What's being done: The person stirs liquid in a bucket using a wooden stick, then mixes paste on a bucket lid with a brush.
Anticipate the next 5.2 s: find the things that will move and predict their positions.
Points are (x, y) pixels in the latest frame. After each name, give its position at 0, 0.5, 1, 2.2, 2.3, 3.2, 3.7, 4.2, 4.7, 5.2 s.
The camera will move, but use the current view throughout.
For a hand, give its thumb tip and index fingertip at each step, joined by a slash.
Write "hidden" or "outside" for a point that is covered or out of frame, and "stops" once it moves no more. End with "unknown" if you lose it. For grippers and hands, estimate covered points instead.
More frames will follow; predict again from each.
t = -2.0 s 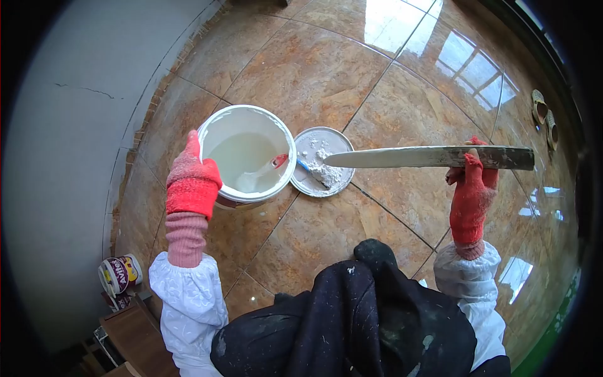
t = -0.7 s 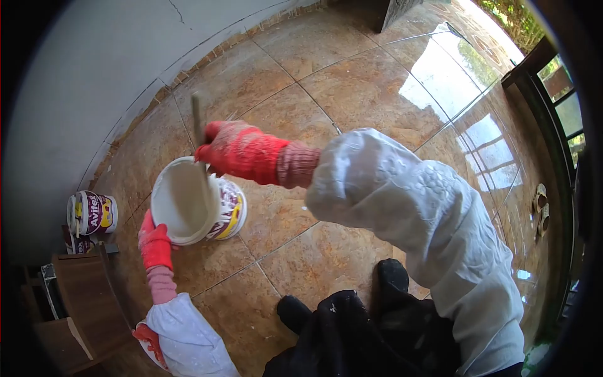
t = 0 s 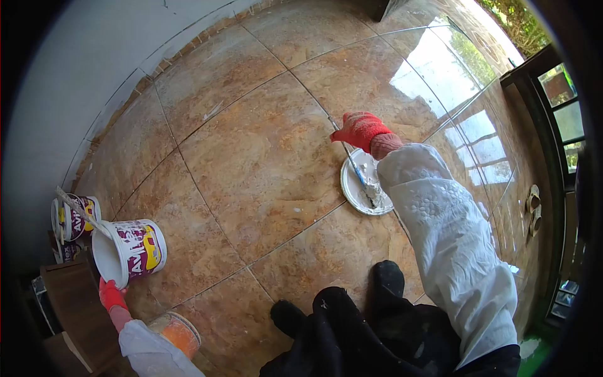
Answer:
thin blue-handled brush: (353, 164) (367, 156) (424, 183) (411, 198) (409, 198) (421, 196) stops
left hand: (110, 280)/(105, 270) (134, 261)/(118, 251) (360, 225)/(356, 214) (374, 239)/(366, 230) (377, 239)/(369, 231) (408, 237)/(409, 227) (382, 221)/(374, 216) (399, 254)/(392, 252) (386, 252)/(383, 249) (394, 249)/(391, 242)
right hand: (335, 138)/(350, 128) (352, 129)/(357, 124) (446, 188)/(444, 179) (466, 207)/(449, 203) (463, 209)/(448, 205) (407, 231)/(397, 222) (423, 239)/(397, 235) (443, 218)/(404, 219) (445, 231)/(412, 223) (443, 220)/(421, 237)

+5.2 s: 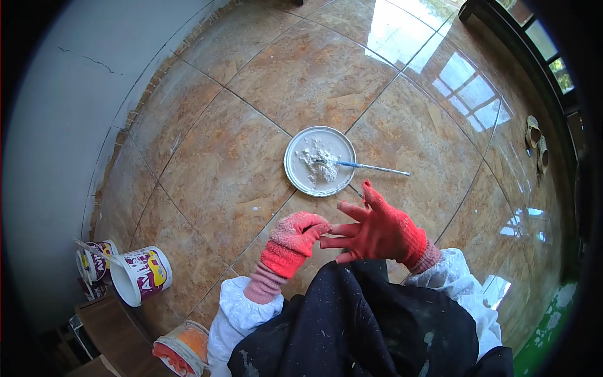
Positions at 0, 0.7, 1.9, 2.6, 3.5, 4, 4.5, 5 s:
thin blue-handled brush: (361, 166) (361, 166) (361, 166) (358, 166) (355, 173) (358, 174) (344, 165) (343, 169)
round white bucket lid with paste: (319, 161) (319, 161) (319, 161) (319, 161) (319, 161) (319, 161) (309, 156) (307, 155)
left hand: (325, 229)/(324, 221) (333, 213)/(333, 205) (326, 214)/(325, 218) (318, 213)/(312, 210) (302, 189)/(303, 193) (293, 184)/(293, 187) (277, 174)/(277, 176) (276, 171)/(277, 174)
right hand: (370, 187)/(343, 212) (359, 188)/(321, 220) (381, 174)/(345, 178) (378, 177)/(380, 162) (383, 182)/(378, 181) (384, 184)/(374, 177) (365, 173)/(357, 168) (363, 178)/(353, 171)

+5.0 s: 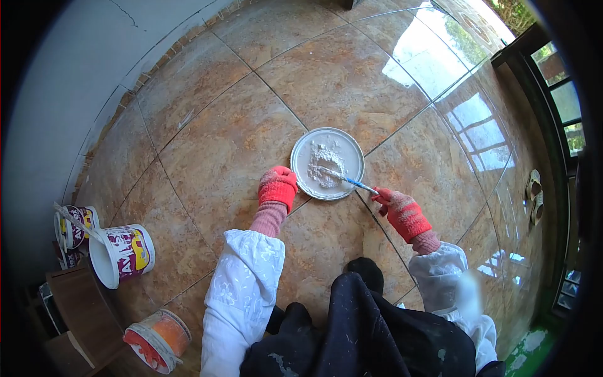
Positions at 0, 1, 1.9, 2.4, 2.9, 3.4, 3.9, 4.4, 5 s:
thin blue-handled brush: (366, 188) (367, 174) (373, 181) (374, 188) (362, 187) (375, 192) stops
right hand: (384, 202)/(375, 192) (386, 194)/(378, 189) (394, 201)/(387, 191) (390, 205)/(387, 203) (379, 211)/(373, 196) (389, 213)/(385, 201) (389, 203)/(384, 192) (390, 212)/(384, 194) (397, 203)/(390, 205)

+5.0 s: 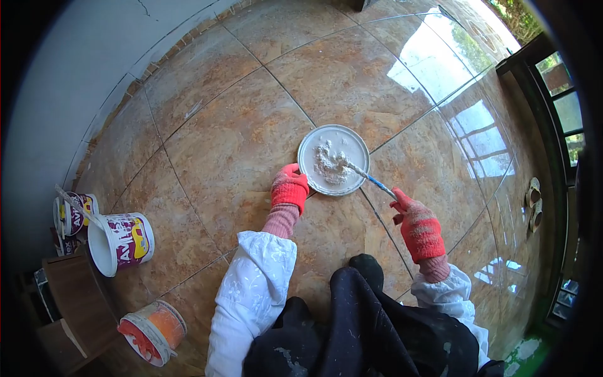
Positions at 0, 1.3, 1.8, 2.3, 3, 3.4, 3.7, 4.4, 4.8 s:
thin blue-handled brush: (381, 186) (360, 195) (357, 186) (362, 180) (364, 194) (359, 182) (375, 190) (365, 183) (366, 193)
right hand: (401, 200)/(394, 201) (381, 225)/(372, 200) (371, 208)/(367, 190) (380, 206)/(372, 183) (381, 219)/(375, 200) (377, 210)/(368, 186) (392, 221)/(386, 194) (384, 219)/(375, 189) (379, 216)/(374, 199)

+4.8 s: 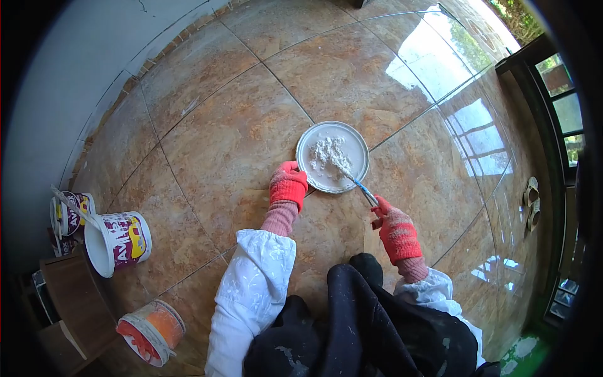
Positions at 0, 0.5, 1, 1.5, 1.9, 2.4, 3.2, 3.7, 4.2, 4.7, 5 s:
thin blue-handled brush: (366, 191) (369, 192) (373, 191) (364, 177) (357, 174) (350, 164) (341, 167) (353, 155) (357, 166) (353, 167) (351, 160)
right hand: (378, 214)/(374, 198) (386, 220)/(381, 199) (383, 214)/(383, 199) (376, 203)/(373, 181) (373, 207)/(369, 182) (372, 188)/(363, 163) (361, 201)/(354, 170) (371, 187)/(364, 156) (377, 200)/(369, 170) (374, 199)/(367, 173) (375, 193)/(364, 161)

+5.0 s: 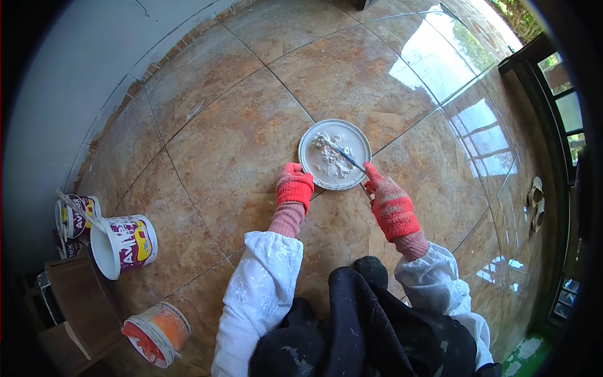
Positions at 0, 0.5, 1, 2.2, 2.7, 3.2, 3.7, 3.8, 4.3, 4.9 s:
thin blue-handled brush: (355, 164) (356, 172) (362, 175) (364, 174) (369, 199) (359, 176) (355, 192) (352, 181) (366, 176) (359, 168)
right hand: (379, 196)/(369, 165) (382, 205)/(372, 176) (389, 212)/(378, 183) (387, 208)/(376, 179) (396, 232)/(384, 204) (382, 214)/(374, 182) (380, 224)/(368, 196) (378, 216)/(367, 187) (386, 216)/(380, 182) (386, 192)/(372, 172)

